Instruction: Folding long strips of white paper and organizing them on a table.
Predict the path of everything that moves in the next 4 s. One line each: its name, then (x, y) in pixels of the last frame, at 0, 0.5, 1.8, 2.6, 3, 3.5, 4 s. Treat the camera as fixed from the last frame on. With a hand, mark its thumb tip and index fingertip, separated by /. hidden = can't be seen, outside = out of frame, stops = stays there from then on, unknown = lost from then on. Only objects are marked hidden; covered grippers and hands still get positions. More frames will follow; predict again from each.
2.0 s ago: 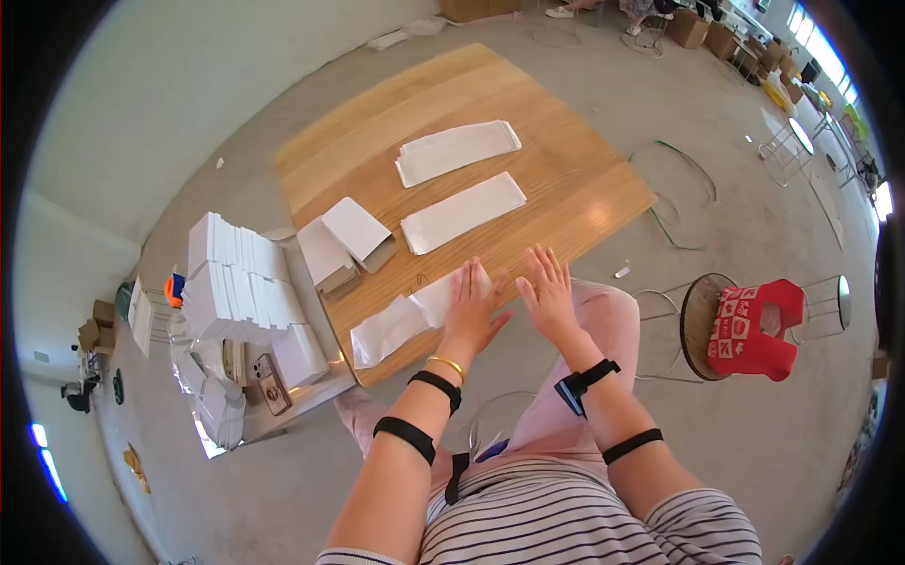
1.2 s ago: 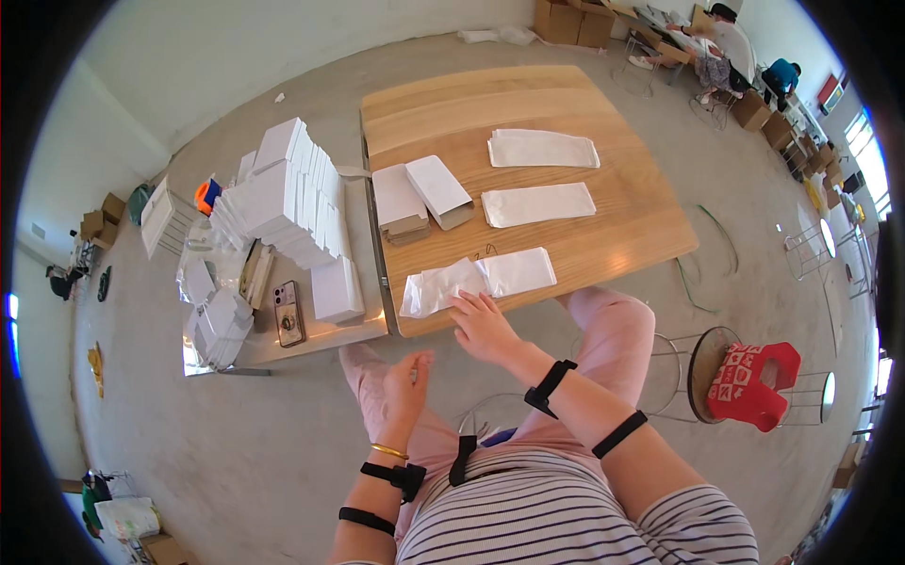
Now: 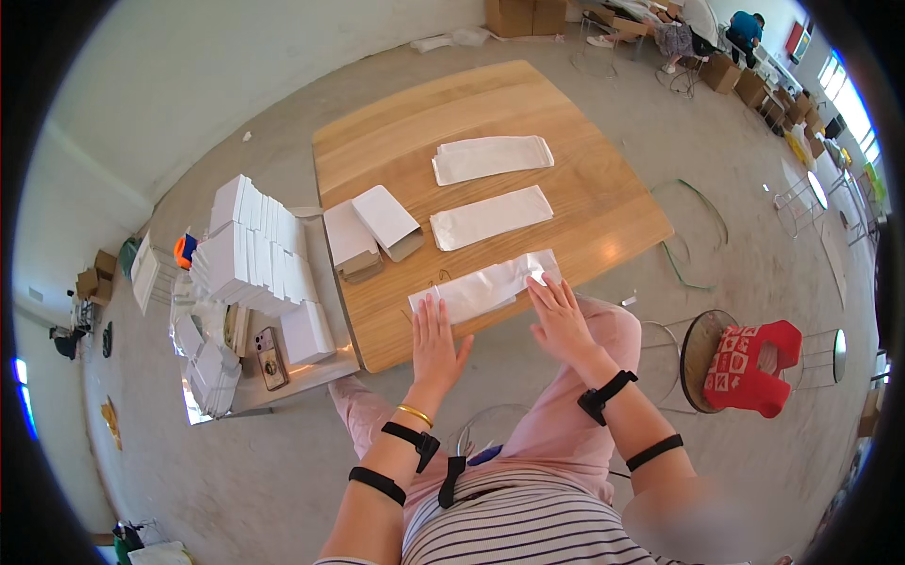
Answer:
long white paper strip: (485, 287) (489, 285) (486, 283) (502, 280) (505, 280) (501, 280) (511, 274)
left hand: (469, 336)/(438, 300) (472, 337)/(448, 301) (463, 338)/(420, 301) (525, 321)/(497, 279) (508, 323)/(486, 279) (482, 327)/(459, 289) (479, 299)/(459, 272)
right hand: (536, 326)/(532, 287) (505, 326)/(507, 286) (457, 320)/(465, 274) (539, 303)/(551, 274) (520, 311)/(531, 278) unknown

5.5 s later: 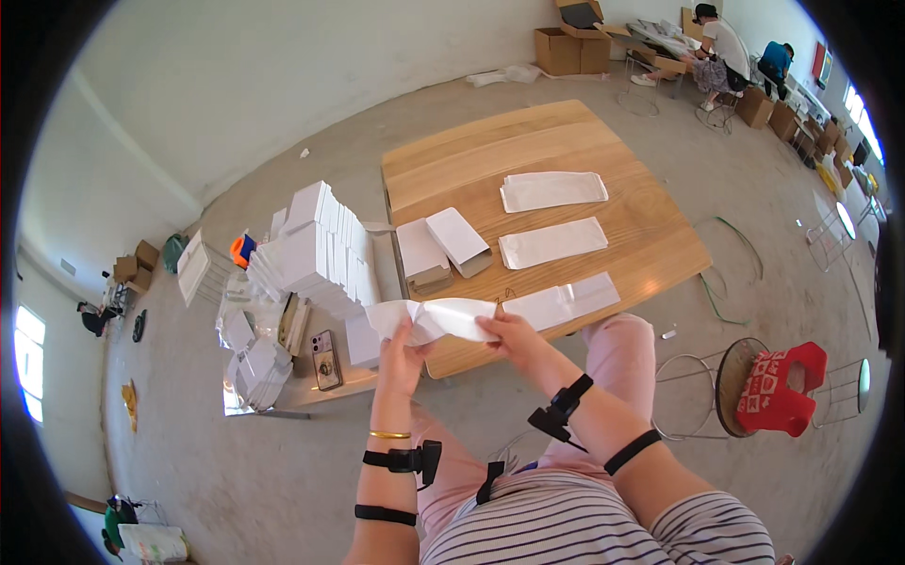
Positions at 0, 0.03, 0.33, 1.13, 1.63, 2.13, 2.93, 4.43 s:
long white paper strip: (431, 318) (432, 318) (481, 331) (478, 331) (488, 333) (497, 322) (515, 319) (495, 323)
left hand: (405, 320)/(411, 314) (405, 321)/(408, 316) (458, 352)/(435, 340) (431, 336)/(425, 338) (471, 368)/(455, 341) (503, 362)/(489, 328) (513, 359)/(501, 322) (529, 375)/(524, 337)
right hand: (479, 315)/(474, 321) (482, 313)/(480, 319) (509, 314)/(524, 315) (509, 316)/(524, 320) (526, 318)/(534, 316) (548, 305)/(554, 296) (583, 292)/(592, 286) (548, 298)/(556, 296)

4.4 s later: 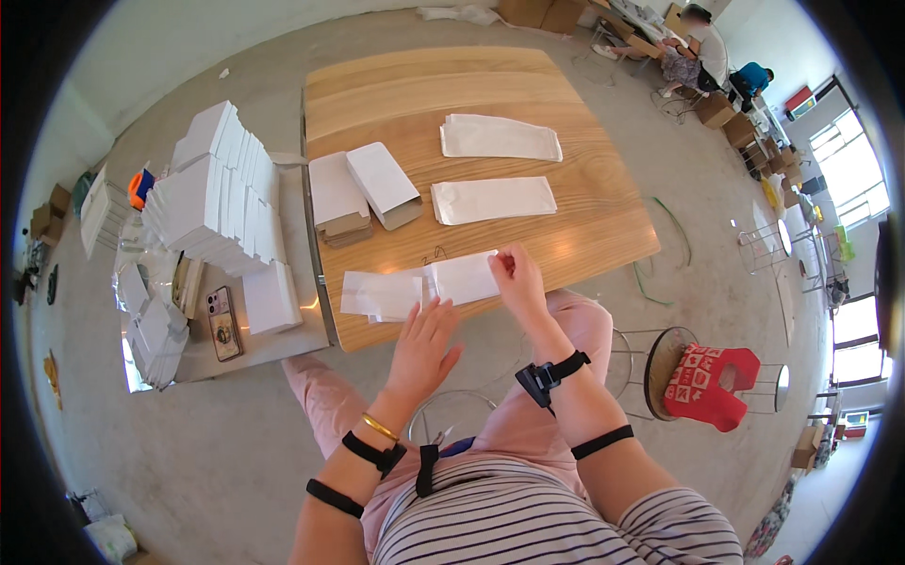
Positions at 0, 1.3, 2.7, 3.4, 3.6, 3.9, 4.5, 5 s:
long white paper strip: (421, 287) (431, 289) (485, 274) (492, 274) (497, 274) (493, 272) (509, 271) (510, 270)
left hand: (459, 350)/(456, 308) (387, 311)/(354, 284) (446, 321)/(416, 281) (443, 322)/(431, 281) (443, 323)/(435, 281) (441, 323)/(418, 281) (503, 308)/(477, 264) (507, 312)/(490, 269)
right hand: (485, 262)/(494, 260) (419, 326)/(413, 309) (502, 297)/(520, 260) (486, 298)/(490, 274) (437, 309)/(441, 270) (434, 313)/(440, 270) (523, 279)/(536, 249) (518, 288)/(524, 262)

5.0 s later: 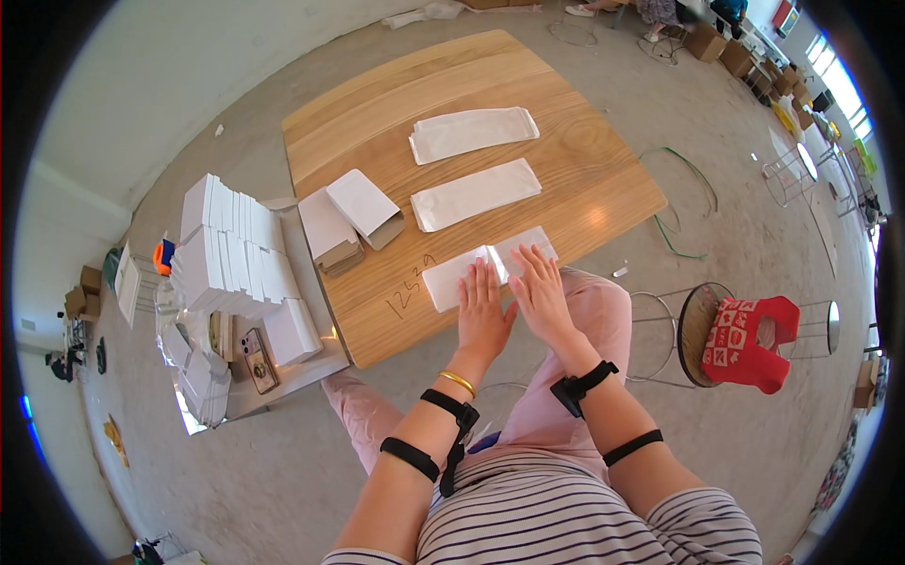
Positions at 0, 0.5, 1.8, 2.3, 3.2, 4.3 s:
long white paper strip: (489, 266) (487, 267) (513, 257) stops
long white paper strip: hidden hidden (427, 263) (417, 302) stops
left hand: (514, 303)/(486, 264) (468, 304)/(437, 266) (400, 276)/(396, 271) (424, 331)/(405, 305) (458, 342)/(444, 299) (451, 342)/(446, 312)
right hand: (512, 279)/(517, 251) (469, 295)/(469, 256) (429, 327)/(412, 300) (489, 312)/(483, 296) (446, 291)/(452, 291) (444, 284)/(465, 288)

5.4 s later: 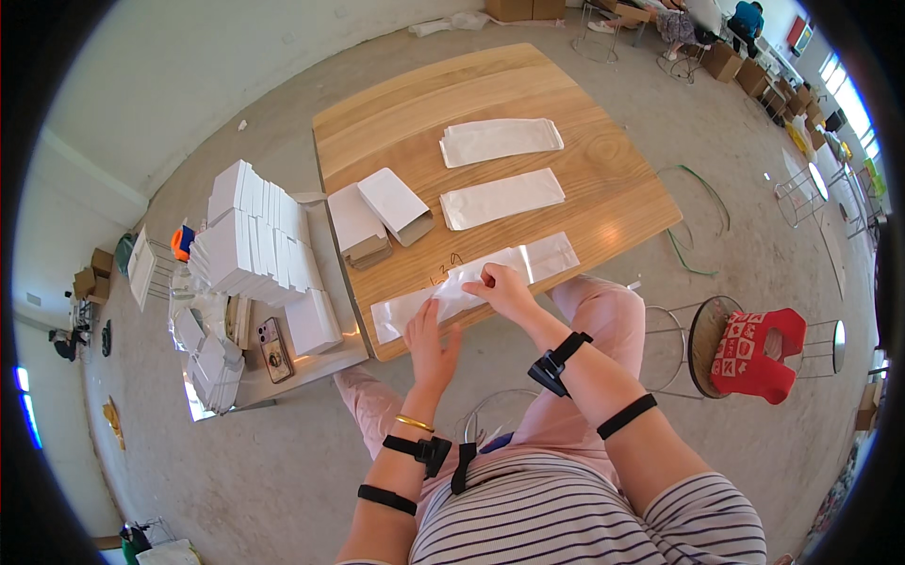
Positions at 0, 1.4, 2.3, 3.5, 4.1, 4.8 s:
long white paper strip: (438, 299) (463, 286) (471, 284) (477, 283) (457, 288) (455, 288)
left hand: (457, 328)/(436, 301) (476, 332)/(456, 294) (534, 310)/(516, 266) (539, 298)/(517, 257) (525, 331)/(510, 293) (493, 333)/(478, 295)
right hand: (461, 287)/(486, 289) (529, 268)/(540, 262) (553, 250)/(558, 243) (567, 245)/(578, 238) (503, 253)/(500, 240) (518, 251)/(519, 250)

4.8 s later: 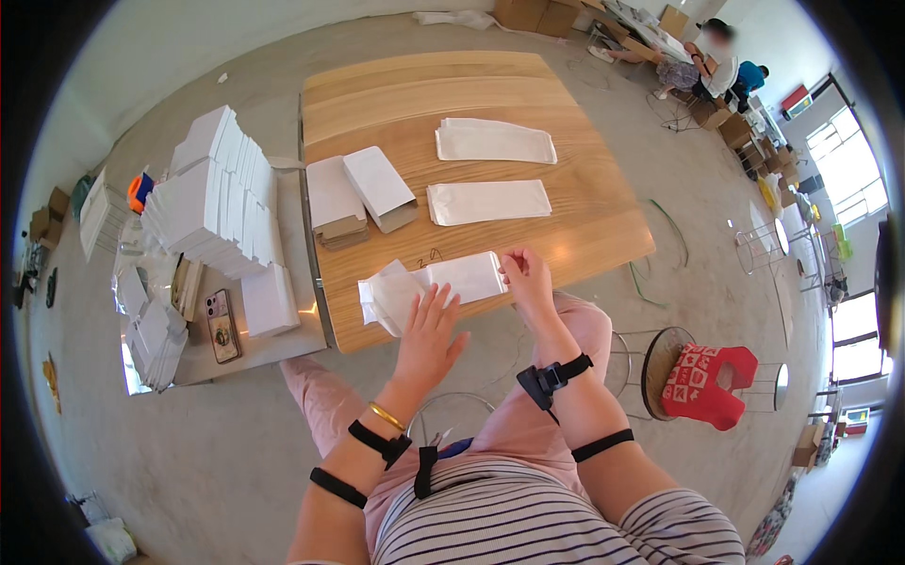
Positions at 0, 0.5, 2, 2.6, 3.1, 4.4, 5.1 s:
left hand: (465, 336)/(456, 295) (463, 320)/(446, 275) (452, 325)/(429, 283) (475, 313)/(449, 268) (429, 326)/(407, 289) (390, 300)/(361, 266) (400, 317)/(391, 286)
right hand: (499, 257)/(500, 256) (482, 277)/(477, 260) (480, 288)/(492, 254) (467, 299)/(477, 258) (462, 298)/(469, 263) (454, 298)/(432, 267) (471, 280)/(480, 254)

